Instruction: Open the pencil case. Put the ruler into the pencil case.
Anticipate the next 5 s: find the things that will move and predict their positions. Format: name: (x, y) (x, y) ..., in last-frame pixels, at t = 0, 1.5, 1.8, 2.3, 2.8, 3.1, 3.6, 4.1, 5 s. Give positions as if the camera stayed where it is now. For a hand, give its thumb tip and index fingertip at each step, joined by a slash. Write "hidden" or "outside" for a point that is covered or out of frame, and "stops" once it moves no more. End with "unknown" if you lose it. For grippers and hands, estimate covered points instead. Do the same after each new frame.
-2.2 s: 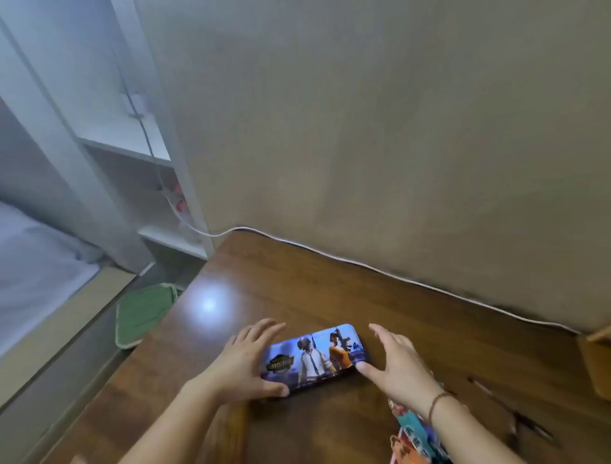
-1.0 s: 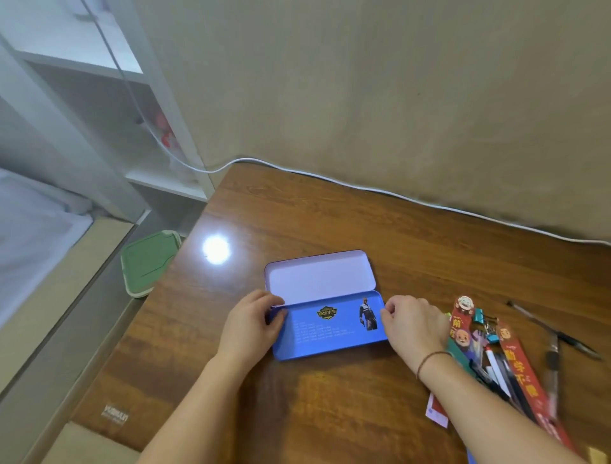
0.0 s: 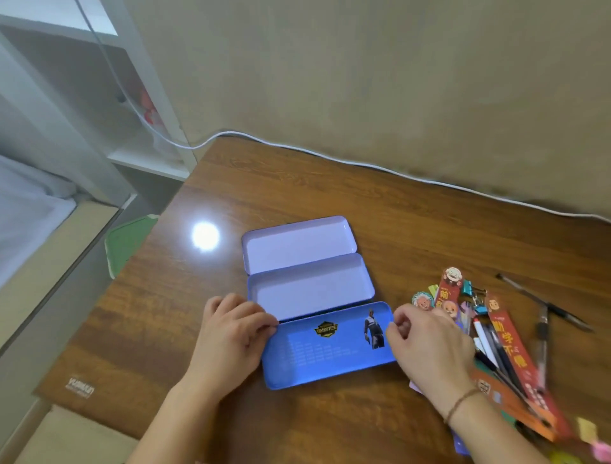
blue inner tray: (329, 344) (326, 406) stops
red bookmark with yellow lettering: (520, 362) (534, 365) (528, 396) (426, 337) (423, 335) (421, 333) (432, 338) (440, 332) (406, 294)
orange bookmark: (506, 400) (506, 400) (506, 400) (506, 400) (483, 393) (488, 391) outside (465, 361) (426, 328)
teal bookmark: (449, 331) (449, 331) (449, 331) (449, 331) (449, 331) (449, 331) (449, 331) (449, 331) (460, 343)
left hand: (269, 326)/(273, 327) (452, 325)/(445, 347) (527, 390)/(533, 381) (444, 322)/(456, 314) (439, 320)/(454, 313) (437, 319)/(452, 311) (441, 319)/(460, 316) (461, 336)/(479, 333) (432, 318)/(435, 298)
right hand: (392, 317)/(394, 323) (533, 354)/(537, 360) (536, 401)/(528, 390) (510, 359)/(511, 344) (485, 399)/(509, 386) (502, 404)/(521, 404) outside (471, 379)/(480, 369) (477, 379)/(501, 377)

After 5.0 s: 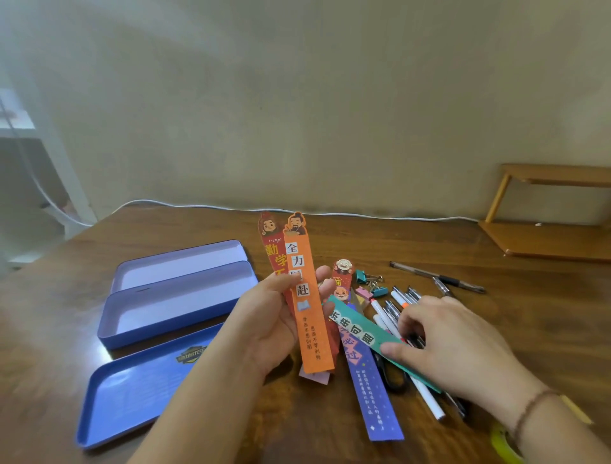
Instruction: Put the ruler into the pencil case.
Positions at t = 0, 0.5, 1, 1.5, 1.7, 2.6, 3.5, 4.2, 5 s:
red bookmark with yellow lettering: (277, 260) (297, 262) (273, 256) (300, 259) (264, 237) hidden hidden hidden hidden
orange bookmark: (306, 295) (325, 299) (301, 338) (319, 348) (285, 336) hidden hidden hidden hidden
teal bookmark: (374, 340) (349, 304) (310, 302) (322, 285) (283, 282) (274, 381) (282, 391) hidden hidden
purple bookmark: (368, 373) (368, 373) (370, 365) (342, 310) (306, 292) (275, 309) (278, 363) hidden hidden
dark red bookmark: (339, 292) (339, 292) (339, 292) (334, 299) (333, 302) (350, 284) (273, 284) (314, 252) hidden
lilac bookmark: (315, 375) (315, 375) (315, 375) (315, 375) (315, 375) (315, 375) (325, 312) (312, 312) (289, 319)
left hand: (304, 275)/(311, 264) (326, 278)/(345, 274) (304, 272)/(314, 258) (336, 281)/(344, 283) (307, 269)/(311, 263) (290, 272)/(306, 278) (289, 265)/(301, 265) (321, 274)/(342, 275) (237, 218)/(259, 218)
right hand: (369, 337)/(399, 333) (353, 311)/(364, 334) (340, 352)/(388, 361) (336, 308)/(361, 333) (329, 313)/(343, 322) (376, 297)/(370, 294) (332, 359)/(335, 364) (298, 369)/(293, 379) (302, 399)/(327, 379)

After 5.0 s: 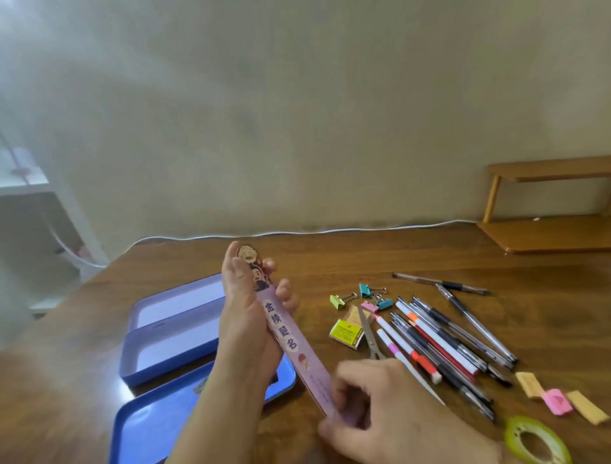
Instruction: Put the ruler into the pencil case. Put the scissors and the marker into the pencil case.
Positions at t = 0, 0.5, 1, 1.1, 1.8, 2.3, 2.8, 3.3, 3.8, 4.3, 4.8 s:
blue tin pencil case: (174, 330) (174, 330) (174, 330) (174, 330) (174, 330) (174, 330) (159, 326) (161, 330) (185, 330) (239, 344) (252, 348)
lilac bookmark: (294, 342) (287, 358) (285, 360) (282, 355) (286, 342) (236, 315) (189, 330) (196, 331) (208, 330) (249, 349) (267, 349)
black-handled scissors: (370, 340) (370, 340) (370, 340) (370, 340) (370, 340) (370, 340) (370, 340) (370, 340) (370, 340) (370, 340) (360, 372)
left hand: (237, 251)/(259, 248) (231, 264)/(252, 254) (229, 267)/(240, 264) (221, 267)/(243, 262) (210, 277)/(221, 289) (122, 270)/(152, 286) (166, 370)/(157, 295) (161, 378)/(169, 326) (167, 394)/(184, 339) (202, 420)/(213, 360) (217, 378)/(233, 335)

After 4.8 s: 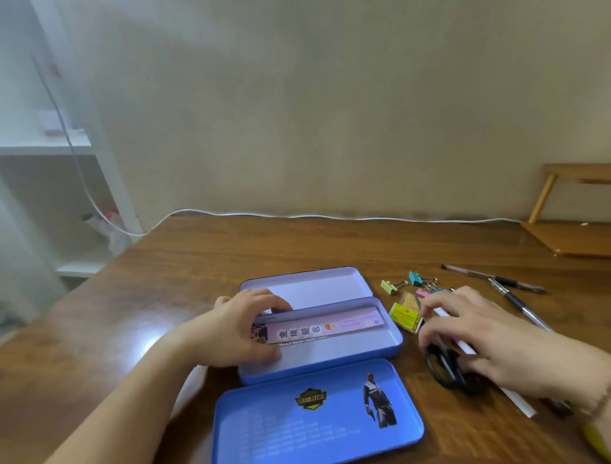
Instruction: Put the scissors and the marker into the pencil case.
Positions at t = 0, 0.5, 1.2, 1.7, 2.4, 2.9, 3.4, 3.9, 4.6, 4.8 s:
blue tin pencil case: (320, 323) (316, 326) (304, 320) (304, 320) (313, 327) (318, 329) (320, 328) (320, 328) (312, 328) (319, 327)
black-handled scissors: (447, 354) (444, 321) (271, 349) (286, 341) (292, 354) stops
white marker with purple band: (487, 373) (487, 373) (487, 373) (487, 373) (487, 373) (487, 373) (483, 365) (375, 286) (301, 321) (302, 322)
left hand: (283, 349)/(294, 309) (284, 336)/(292, 309) (258, 312)/(280, 302) (254, 307)/(278, 300) (275, 329)/(282, 315) (283, 336)/(288, 317) (278, 323)/(293, 307) (254, 297)/(273, 297) (281, 324)/(277, 317) (280, 325)/(277, 318)
right hand: (447, 365)/(420, 355) (455, 333)/(427, 294) (301, 335)/(267, 344) (327, 332)/(281, 339) (337, 245)/(321, 240) (535, 329)/(529, 311) (453, 361)/(481, 358) (394, 287)/(400, 295) (313, 299)/(336, 290) (454, 293)/(460, 296)

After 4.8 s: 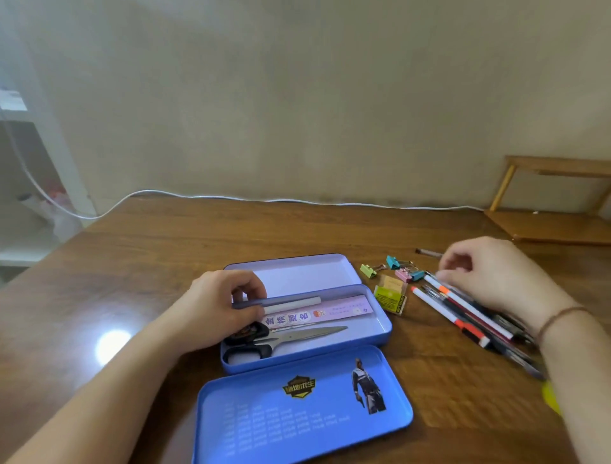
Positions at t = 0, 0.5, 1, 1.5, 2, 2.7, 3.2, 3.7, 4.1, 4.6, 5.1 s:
blue tin pencil case: (305, 311) (307, 310) (291, 312) (291, 309) (306, 310) (305, 311) (290, 310) stops
white marker with purple band: (286, 306) (289, 305) (293, 305) (297, 304) stops
white marker with orange band: (466, 304) (468, 303) (294, 304) (278, 312) (302, 308) (302, 308) (301, 309) (297, 309) (294, 309) (304, 308) (304, 308)
white marker with red cap: (451, 317) (451, 317) (451, 317) (451, 317) (447, 315) (377, 276) (326, 310) (296, 311) (300, 324) (300, 319) (301, 316)
left hand: (262, 311)/(260, 304) (265, 305)/(263, 303) (258, 298)/(260, 304) (267, 306)/(262, 305) (270, 309)/(262, 304) (269, 308)/(262, 302) (269, 306)/(265, 300) stops
right hand: (434, 274)/(440, 276) (456, 294)/(460, 301) (324, 305)/(326, 304) (274, 304)/(281, 296) (432, 318)/(451, 315) (374, 277)/(366, 268) (326, 323)/(330, 312) (320, 305)/(305, 310) (305, 309)/(310, 311) (302, 319)/(309, 314) (308, 316)/(312, 306)

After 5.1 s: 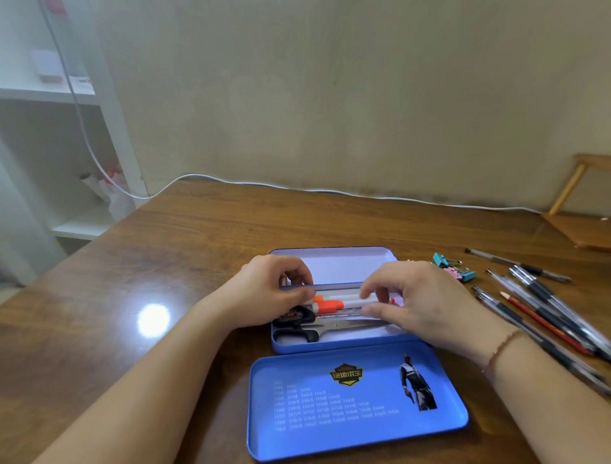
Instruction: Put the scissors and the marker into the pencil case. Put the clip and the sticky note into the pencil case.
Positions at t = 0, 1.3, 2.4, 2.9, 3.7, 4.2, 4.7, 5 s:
blue tin pencil case: (336, 299) (363, 295) (355, 299) (353, 300) stops
pink binder clip: (452, 274) (452, 274) (414, 303) (408, 301) stops
yellow binder clip: (415, 266) (415, 266) (415, 266) (415, 266) (415, 266) (422, 276) (429, 266) (412, 326)
left hand: (316, 289)/(311, 288) (341, 354)/(359, 293) (340, 337)/(351, 304) (340, 332)/(350, 301) stops
right hand: (357, 305)/(360, 297) (480, 301)/(462, 271) (406, 287)/(413, 287) (406, 304)/(401, 294) (425, 266)/(405, 266) (427, 263)/(426, 258) (430, 258)/(430, 265) (406, 322)/(413, 322)

